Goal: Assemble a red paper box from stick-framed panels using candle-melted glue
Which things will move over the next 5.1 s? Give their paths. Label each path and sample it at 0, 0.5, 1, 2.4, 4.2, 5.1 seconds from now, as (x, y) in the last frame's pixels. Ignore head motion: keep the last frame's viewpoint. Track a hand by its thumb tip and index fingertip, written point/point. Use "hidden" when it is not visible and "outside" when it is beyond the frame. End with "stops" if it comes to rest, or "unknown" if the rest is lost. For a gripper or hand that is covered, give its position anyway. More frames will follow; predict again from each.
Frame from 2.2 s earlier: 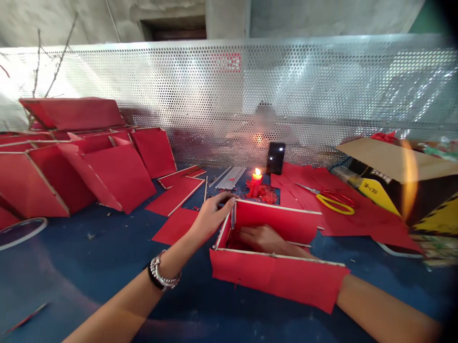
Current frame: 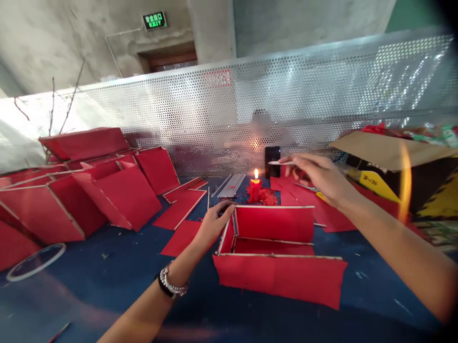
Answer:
translucent glue stick: (278, 163) (267, 181) hidden (260, 185) (261, 190) (262, 185)
right hand: (295, 160)/(283, 163) (275, 187)/(269, 184) unknown

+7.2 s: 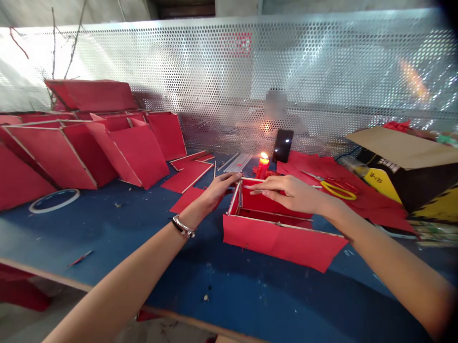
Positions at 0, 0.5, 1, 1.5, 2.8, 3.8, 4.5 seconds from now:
translucent glue stick: (250, 188) (250, 193) (253, 197) (250, 199) (274, 167) (272, 173) (271, 173)
left hand: (243, 176)/(245, 177) (242, 175)/(243, 178) (241, 180)/(242, 181) (241, 179)/(241, 181) (242, 179)/(243, 183) (245, 190)/(249, 186) (247, 191)/(248, 190)
right hand: (264, 196)/(248, 190) (259, 199)/(243, 192) (257, 205)/(243, 198) (256, 200)/(244, 198) (272, 181)/(269, 165) (275, 187)/(265, 176) (276, 187)/(265, 176)

